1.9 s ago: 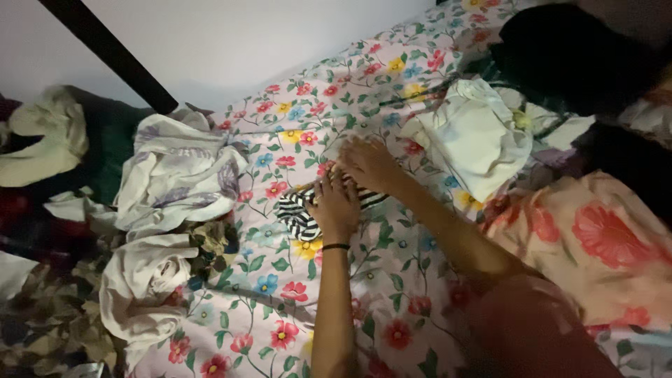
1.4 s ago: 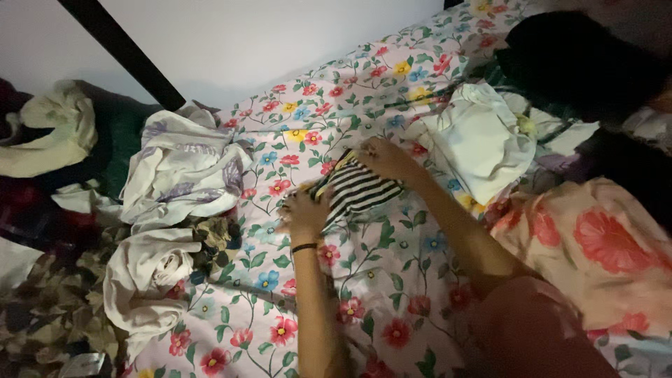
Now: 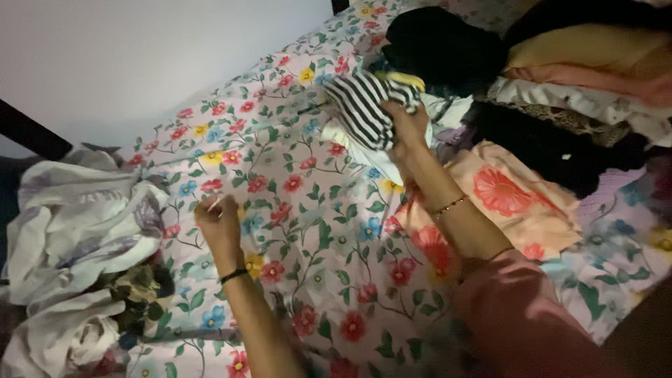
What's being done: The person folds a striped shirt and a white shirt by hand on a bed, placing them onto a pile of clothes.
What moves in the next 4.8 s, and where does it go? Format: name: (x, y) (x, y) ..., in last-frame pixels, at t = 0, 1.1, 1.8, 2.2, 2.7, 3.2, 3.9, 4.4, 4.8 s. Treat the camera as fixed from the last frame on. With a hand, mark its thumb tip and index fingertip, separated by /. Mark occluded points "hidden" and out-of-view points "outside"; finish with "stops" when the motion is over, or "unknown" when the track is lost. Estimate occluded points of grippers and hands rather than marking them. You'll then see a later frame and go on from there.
plain white shirt: (63, 336) (63, 336) (63, 336) (63, 336) (63, 336) (63, 336) (63, 336) (25, 361) outside
left hand: (230, 199)/(217, 198) (412, 152)/(397, 129) (425, 152)/(408, 128) (426, 149)/(411, 127) (426, 151)/(409, 125) (423, 189)/(405, 163) (145, 294)/(115, 289) outside outside/(59, 377)
right hand: (383, 101)/(394, 92) (372, 129)/(370, 105) (370, 106)/(368, 89) (376, 101)/(373, 85) (373, 108)/(370, 88) (373, 101)/(373, 90) (169, 284)/(157, 266) (73, 355)/(36, 326) (108, 340)/(98, 326)

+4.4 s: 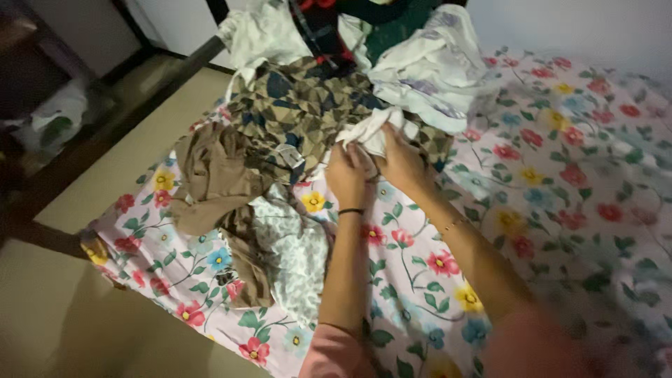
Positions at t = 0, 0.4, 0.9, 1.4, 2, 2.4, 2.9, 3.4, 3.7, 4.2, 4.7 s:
plain white shirt: (365, 136) (353, 162) (373, 148) (405, 159) (432, 201) (509, 196) outside (596, 230) (609, 237) (594, 243) (588, 232)
left hand: (353, 148)/(345, 146) (375, 175)/(371, 163) (385, 173)/(362, 146) (396, 188)/(354, 158) (433, 206)/(436, 182) (478, 219)/(474, 190) (660, 213)/(654, 215) (573, 193)/(566, 194) (542, 197)/(523, 182) (549, 151)/(538, 148) (550, 179)/(551, 144)
right hand: (377, 158)/(384, 125) (381, 168)/(384, 155) (406, 129)/(398, 127) (480, 129)/(460, 117) (508, 182)/(492, 178) (565, 187)/(548, 182) (658, 202)/(638, 194) outside outside (648, 287)/(636, 278) (669, 197)/outside

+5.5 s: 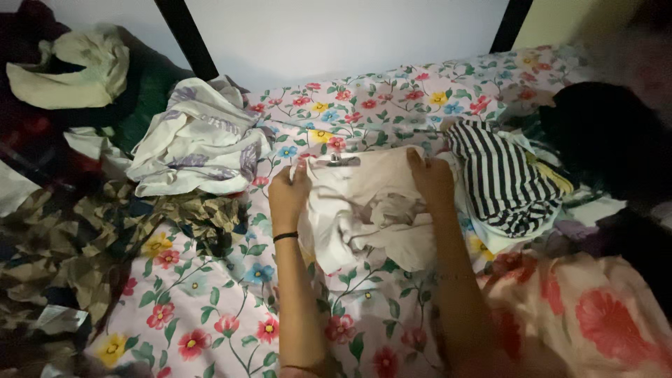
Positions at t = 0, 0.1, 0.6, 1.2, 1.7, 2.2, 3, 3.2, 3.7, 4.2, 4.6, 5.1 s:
plain white shirt: (368, 208) (367, 211) (366, 207) (367, 213) (370, 216) (368, 215) (368, 209) (368, 210) (370, 210) (372, 210) (368, 200) (360, 222)
left hand: (303, 166)/(300, 173) (298, 163)/(292, 165) (294, 161)/(299, 174) (299, 161)/(295, 163) (298, 159)/(293, 154) (282, 158)/(285, 157) (292, 165)/(296, 165) (296, 177)/(304, 169) (309, 187)/(311, 172) (307, 167)/(307, 173) (290, 161)/(298, 174) (340, 155)/(347, 167)
right hand: (411, 150)/(423, 174) (407, 154)/(416, 169) (415, 156)/(410, 148) (401, 176)/(405, 156) (403, 194)/(398, 185) (404, 197)/(398, 190) (441, 144)/(443, 146) (439, 147)/(440, 149) (436, 147)/(436, 146) (436, 148)/(433, 149) (423, 146)/(427, 156) (354, 168)/(353, 163)

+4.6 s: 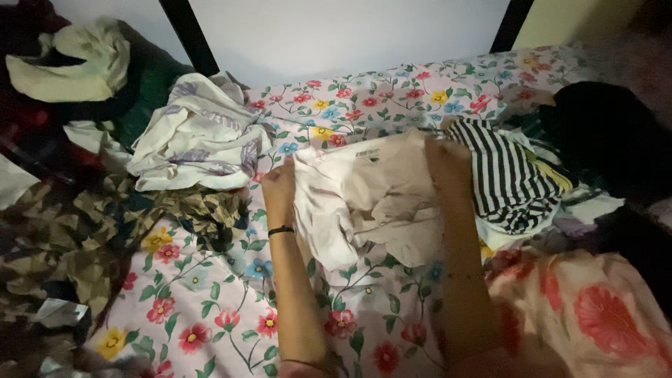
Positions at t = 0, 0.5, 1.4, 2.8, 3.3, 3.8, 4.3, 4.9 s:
plain white shirt: (368, 200) (360, 221) (331, 199) (344, 179) (374, 162) (358, 157) (380, 200) (388, 211)
left hand: (291, 160)/(299, 173) (341, 155)/(347, 167) (262, 162)/(277, 151) (318, 151)/(322, 145) (334, 178)/(332, 153) (292, 166)/(271, 156) (325, 186)/(332, 175) (333, 194)/(336, 178)
right hand: (423, 146)/(427, 157) (355, 167)/(353, 162) (351, 226)/(346, 214) (367, 194)/(368, 142) (393, 154)/(400, 146) (434, 148)/(439, 136) (423, 232)/(403, 205) (378, 189)/(375, 176)

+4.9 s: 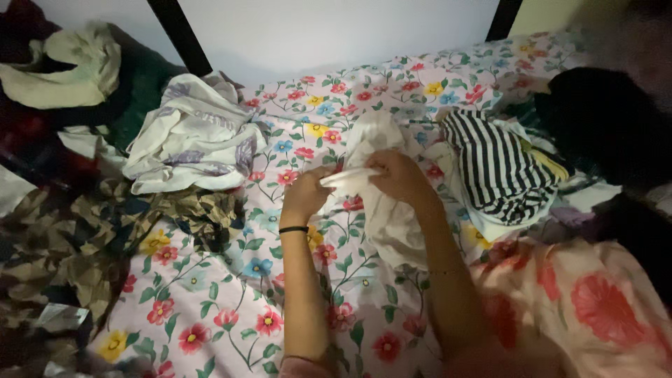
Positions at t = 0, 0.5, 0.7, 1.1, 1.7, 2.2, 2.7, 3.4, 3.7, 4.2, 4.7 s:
plain white shirt: (383, 205) (381, 177) (379, 174) (366, 170) (358, 187) (353, 188) (356, 186) (381, 190) (354, 201) (324, 201) (333, 202)
left hand: (327, 190)/(330, 173) (309, 162)/(302, 161) (300, 158)/(321, 160) (314, 152)/(327, 149) (324, 149)/(323, 167) (318, 139)/(328, 159) (310, 142)/(323, 153) (323, 147)/(319, 165) (255, 170)/(254, 181) (204, 187)/(197, 186) (290, 180)/(281, 178)
right hand: (372, 182)/(369, 170) (338, 176)/(346, 173) (348, 192)/(335, 171) (349, 209)/(346, 195) (343, 157)/(353, 156) (341, 161)/(346, 150) (354, 153)/(364, 152) (335, 188)/(327, 162) (363, 202)/(346, 179) (378, 210)/(377, 200) (398, 173)/(404, 159)

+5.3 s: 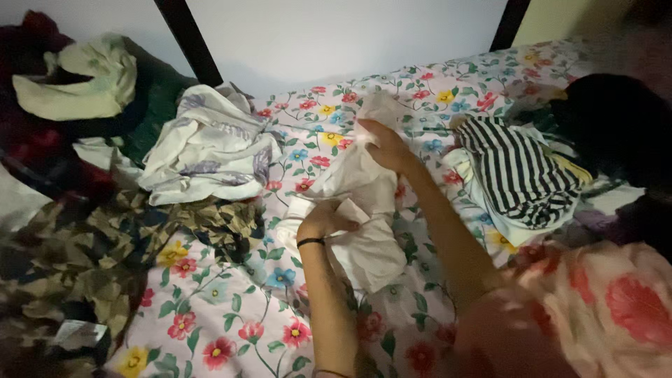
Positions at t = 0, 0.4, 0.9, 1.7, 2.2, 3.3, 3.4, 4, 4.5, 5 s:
right hand: (372, 141)/(370, 121) (379, 186)/(388, 175) (407, 147)/(406, 153) (390, 156)/(404, 153) (384, 163)/(394, 150) (394, 137)/(399, 131) (389, 149)/(394, 142) (397, 153)/(405, 143) (389, 163)/(394, 151) (378, 165)/(390, 153)

